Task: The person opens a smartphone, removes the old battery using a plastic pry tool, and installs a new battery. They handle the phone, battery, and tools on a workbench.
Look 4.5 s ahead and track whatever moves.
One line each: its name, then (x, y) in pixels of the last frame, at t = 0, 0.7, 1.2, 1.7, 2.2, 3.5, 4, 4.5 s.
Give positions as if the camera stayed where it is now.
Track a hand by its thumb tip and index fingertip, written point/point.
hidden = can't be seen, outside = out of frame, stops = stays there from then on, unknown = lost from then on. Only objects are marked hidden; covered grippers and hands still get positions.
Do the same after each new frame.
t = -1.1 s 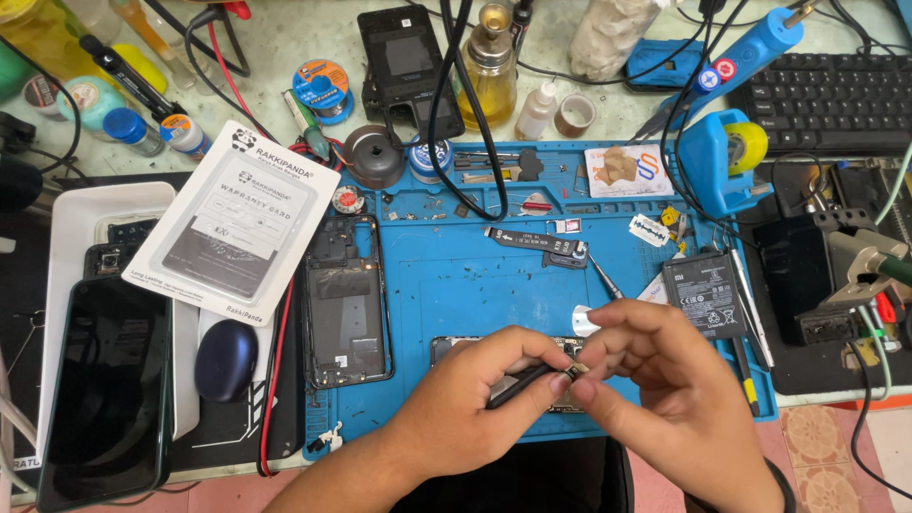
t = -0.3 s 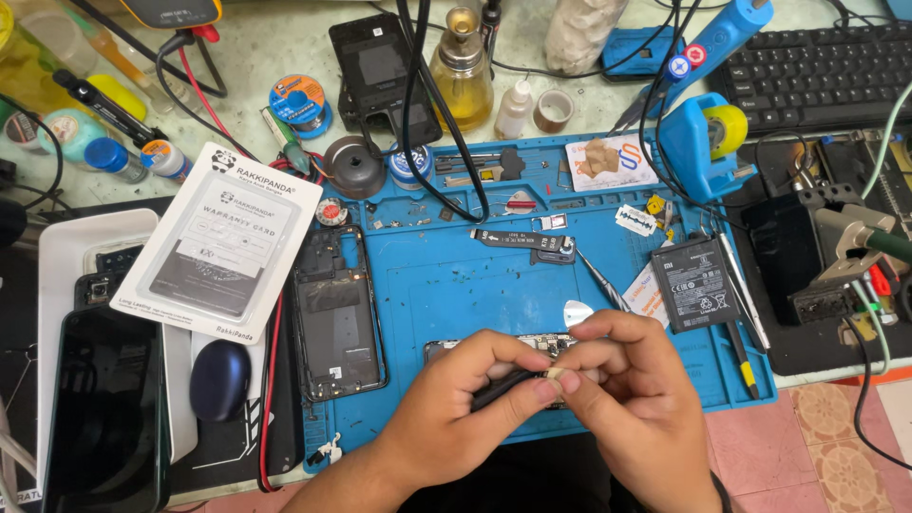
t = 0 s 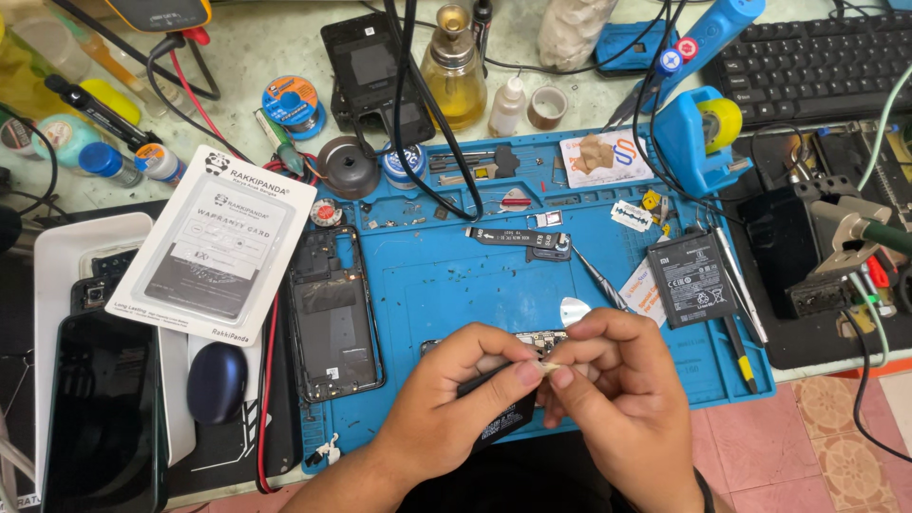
black Rakkipanda BN59 battery: (499, 406) (502, 387) (503, 405) (499, 403) (496, 408) (517, 399) (548, 387) (655, 352)
small yellowish protective film: (549, 368) (544, 371) (542, 359) (625, 393) hidden hidden hidden hidden
left hand: (526, 375)/(530, 366) (537, 387)/(535, 358) (524, 362)/(531, 359) (489, 349)/(500, 344) (490, 352)/(498, 350) (526, 358)/(524, 341) (534, 367)/(519, 317) (480, 410)/(499, 317)
right hand: (563, 371)/(580, 329) (557, 377)/(609, 316) (549, 368)/(598, 315) (646, 399)/(681, 356) (813, 401)/(852, 366) (542, 426)/(537, 396) (573, 413)/(570, 382) (674, 381)/(670, 359)

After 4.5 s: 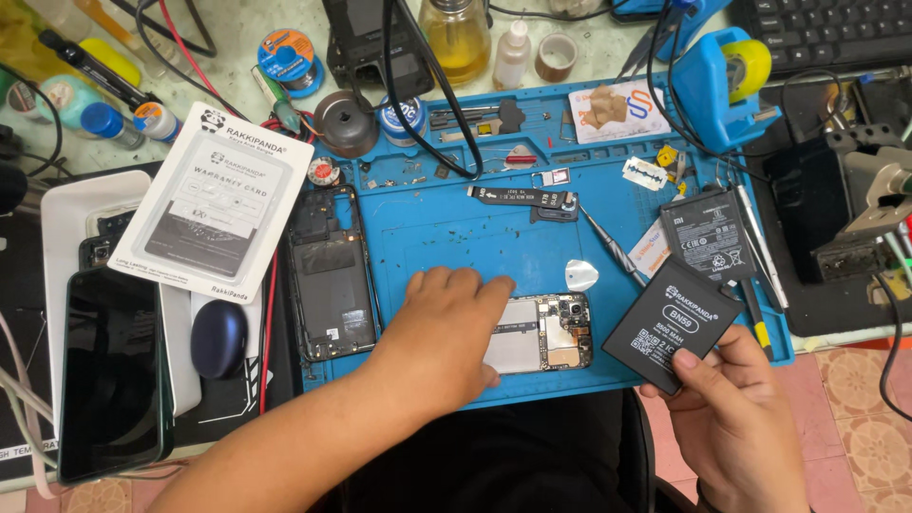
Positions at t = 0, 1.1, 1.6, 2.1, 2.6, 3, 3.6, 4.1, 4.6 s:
black Rakkipanda BN59 battery: (673, 325) (520, 322) (515, 327) (512, 330) (520, 336) (517, 335) (518, 335) (515, 330) (517, 327)
opened smartphone with exposed circuit board: (513, 335) (508, 293) (511, 299) (510, 306) (523, 313) (519, 311) stops
left hand: (486, 379)/(506, 286) (481, 301)/(502, 273) (508, 319)/(503, 278) (507, 321)/(503, 283) (521, 330)/(525, 292) (520, 330)/(521, 287) (524, 336)/(525, 292) (514, 329)/(514, 289) (518, 331)/(522, 284)
right hand: (691, 355)/(689, 332) (540, 347)/(544, 307) (532, 345)/(560, 324) (539, 350)/(545, 325) (557, 322)/(555, 305) (548, 316)/(549, 297) (535, 304)/(554, 274) (540, 313)/(551, 267) (543, 287)/(566, 277)

